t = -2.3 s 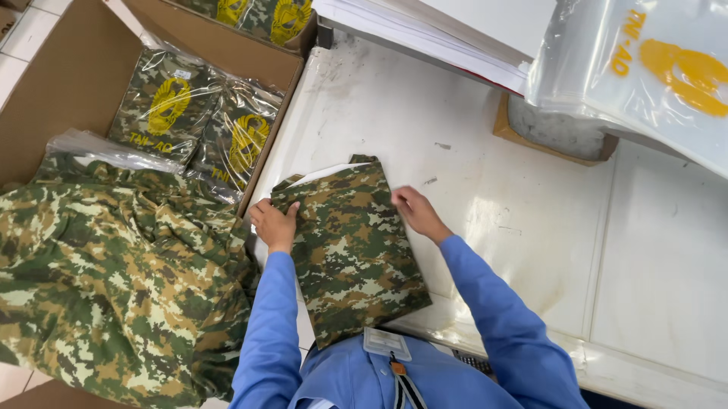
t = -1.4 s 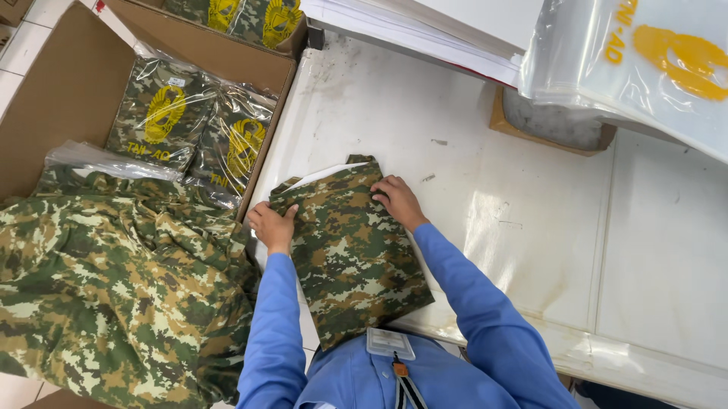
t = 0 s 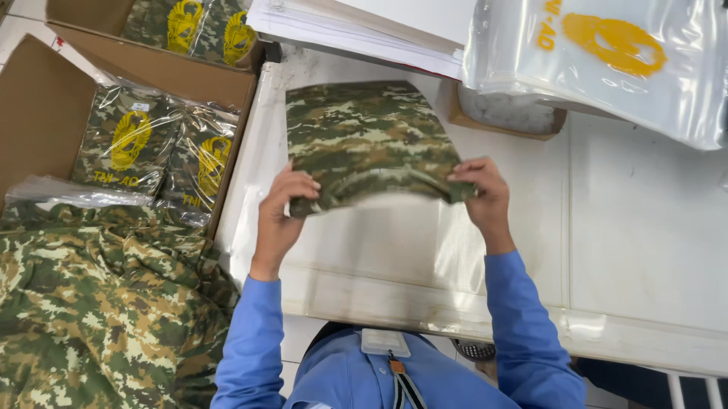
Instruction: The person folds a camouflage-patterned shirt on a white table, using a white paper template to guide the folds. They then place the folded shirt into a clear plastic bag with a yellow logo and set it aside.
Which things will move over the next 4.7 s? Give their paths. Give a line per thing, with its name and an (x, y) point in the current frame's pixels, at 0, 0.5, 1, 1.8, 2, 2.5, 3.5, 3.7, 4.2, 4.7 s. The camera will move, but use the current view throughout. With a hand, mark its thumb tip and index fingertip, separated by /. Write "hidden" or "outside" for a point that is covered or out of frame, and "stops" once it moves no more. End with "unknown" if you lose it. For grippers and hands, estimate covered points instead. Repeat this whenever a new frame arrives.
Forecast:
folded camouflage shirt: (370, 142) (391, 223) stops
clear plastic bag with yellow logo: (609, 48) (609, 48) (607, 41) (624, 50) (548, 130) (396, 221) (385, 201) (388, 200) (390, 201) (384, 202)
left hand: (318, 201)/(318, 203) (350, 296)/(356, 296) (402, 311)/(402, 296) (412, 305)/(409, 291) (429, 276)/(430, 255) (351, 211)/(350, 190) (450, 279)/(442, 252) (442, 263)/(442, 254) (442, 246)/(443, 249) (428, 239)/(429, 240)
right hand: (457, 187)/(451, 184) (460, 284)/(447, 284) (538, 100)/(540, 76) (587, 82)/(586, 90) (461, 207)/(460, 207) (464, 254)/(472, 237) (449, 252)/(449, 253) (441, 255)/(442, 256) (440, 255)/(437, 258) (429, 256)/(431, 269)

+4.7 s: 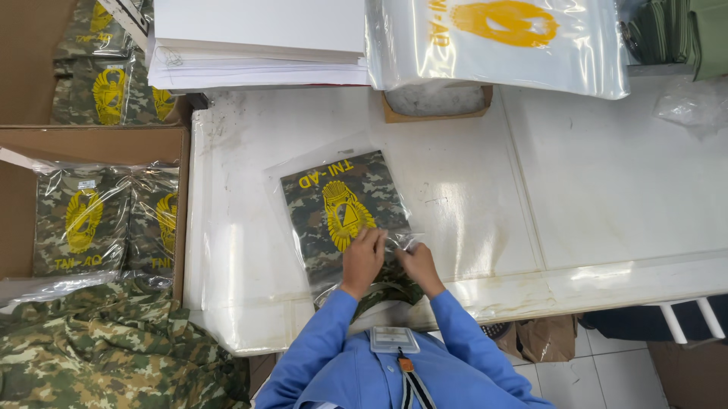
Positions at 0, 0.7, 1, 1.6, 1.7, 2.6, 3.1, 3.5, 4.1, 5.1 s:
folded camouflage shirt: (348, 229) (348, 229) (348, 229) (348, 229) (348, 229) (348, 229) (357, 240) (351, 232) (353, 235) (354, 248)
clear plastic bag with yellow logo: (344, 214) (343, 186) (284, 157) (320, 124) (322, 122) (336, 121) (344, 125) (336, 122) (321, 126) (353, 245)
left hand: (384, 242)/(386, 242) (311, 243)/(293, 237) (227, 200)/(224, 173) (291, 179)/(274, 162) (291, 178)/(278, 164) (295, 179)/(291, 177) (297, 175)/(293, 175) (290, 175)/(285, 172) (287, 211)/(284, 201) (326, 363)/(324, 358)
right hand: (396, 256)/(402, 268) (421, 211)/(418, 200) (340, 150)/(341, 152) (381, 142)/(383, 145) (383, 142)/(386, 147) (402, 176)/(401, 174) (334, 222)/(322, 221) (303, 210)/(307, 219) (367, 193)/(399, 161) (431, 332)/(433, 332)

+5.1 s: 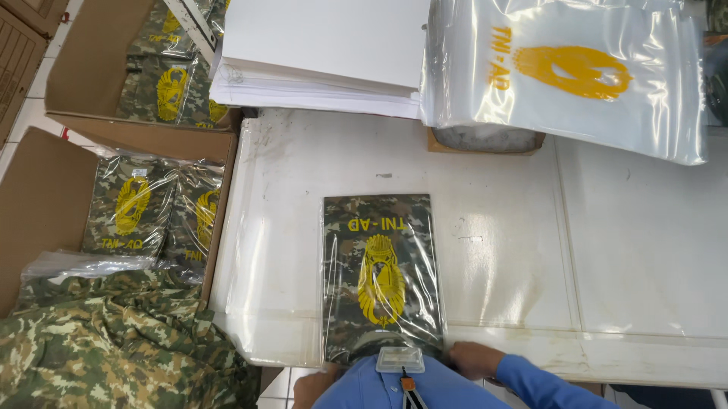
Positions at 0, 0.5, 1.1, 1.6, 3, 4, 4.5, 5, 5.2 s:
folded camouflage shirt: (381, 276) (360, 258) (347, 245) (187, 215) (202, 214) stops
clear plastic bag with yellow logo: (381, 276) (365, 253) (351, 235) (194, 206) (205, 212) stops
bunch of loose camouflage shirts: (119, 347) (119, 347) (119, 347) (119, 347) (139, 386) (156, 387) (138, 373) (181, 369) (177, 371)
left hand: (337, 388)/(335, 381) (393, 336)/(394, 300) (338, 339)/(328, 311) outside/(147, 407) outside outside outside outside outside
right hand: (449, 378)/(451, 377) (502, 253)/(511, 242) (367, 290)/(374, 275) (210, 247)/(207, 235) outside (146, 391)/(158, 332) outside (152, 363)/(165, 316) outside

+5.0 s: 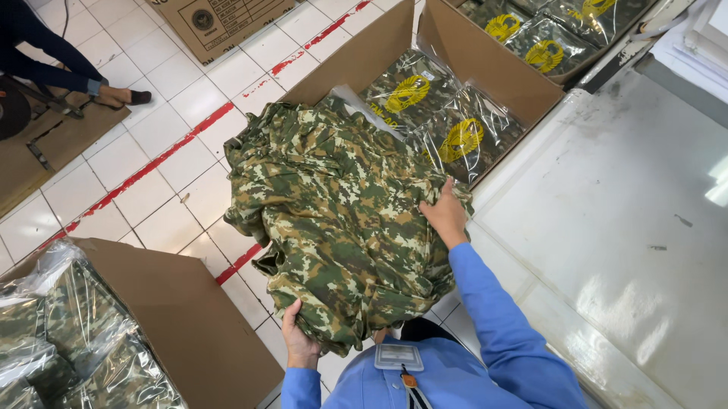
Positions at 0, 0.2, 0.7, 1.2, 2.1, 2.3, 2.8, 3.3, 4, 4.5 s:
bunch of loose camouflage shirts: (347, 233) (348, 228) (349, 226) (352, 221) (344, 225) (328, 226) (283, 262) (208, 354) (256, 366) (240, 378)
left hand: (300, 308)/(306, 296) (306, 295)/(317, 283) (329, 283)/(324, 278) (330, 292)/(333, 294) (315, 279)/(323, 278) (345, 275)/(339, 247) (297, 268)/(301, 259) (235, 331)/(241, 314) outside/(183, 384) (141, 404)/(136, 372)
right hand: (423, 209)/(454, 185) (386, 229)/(380, 207) (417, 205)/(444, 186) (335, 307)/(334, 315) (323, 353)/(311, 285) (356, 276)/(362, 276) (255, 343)/(203, 349) outside (192, 371)/(200, 350) outside/(245, 378)

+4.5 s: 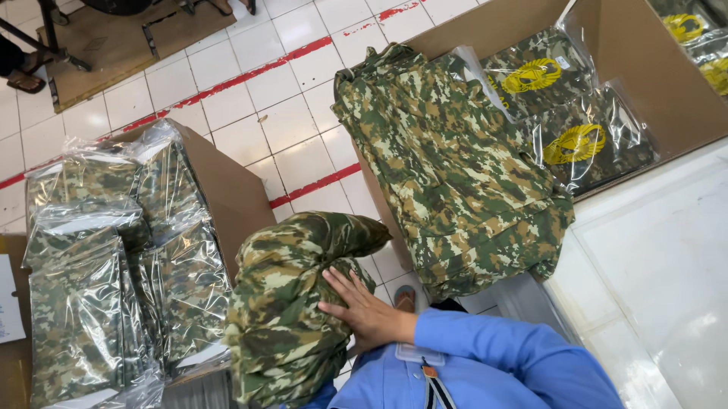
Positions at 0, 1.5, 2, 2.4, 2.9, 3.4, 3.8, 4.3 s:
bunch of loose camouflage shirts: (296, 304) (441, 198) (455, 177) stops
camouflage T-shirt: hidden (453, 196) (393, 240) (487, 323) outside outside outside outside
left hand: (221, 296)/(226, 268) (504, 250)/(476, 236) (379, 275)/(386, 259) unknown
right hand: (346, 368)/(321, 311) (512, 207)/(533, 195) (418, 309)/(402, 287) (556, 309)/(563, 280) outside outside outside outside

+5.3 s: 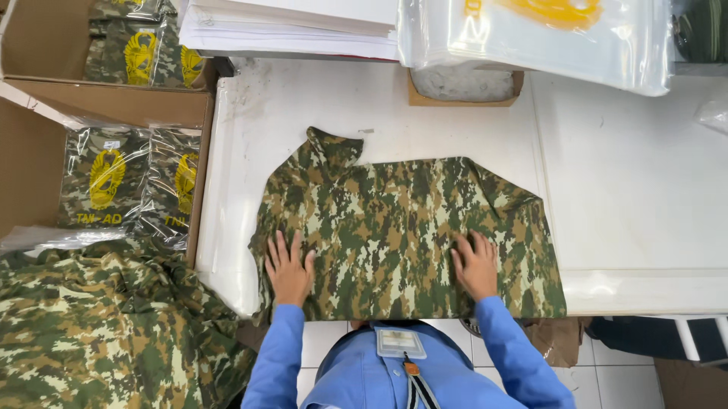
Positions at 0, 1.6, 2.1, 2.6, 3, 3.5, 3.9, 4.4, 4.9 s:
camouflage T-shirt: (398, 239) (415, 220) stops
white paper sheet: (301, 9) (301, 9) outside outside outside outside (391, 33) (383, 213) (337, 220)
left hand: (307, 258)/(293, 238) (274, 253)/(241, 246) (396, 17)/outside (390, 4)/(384, 3) (409, 32)/(381, 16) (399, 23)/(378, 29) (435, 149)/(446, 117) (290, 292)/(265, 277) (264, 301)/(241, 288)
right hand: (465, 253)/(468, 238) (585, 218)/(588, 217) unknown

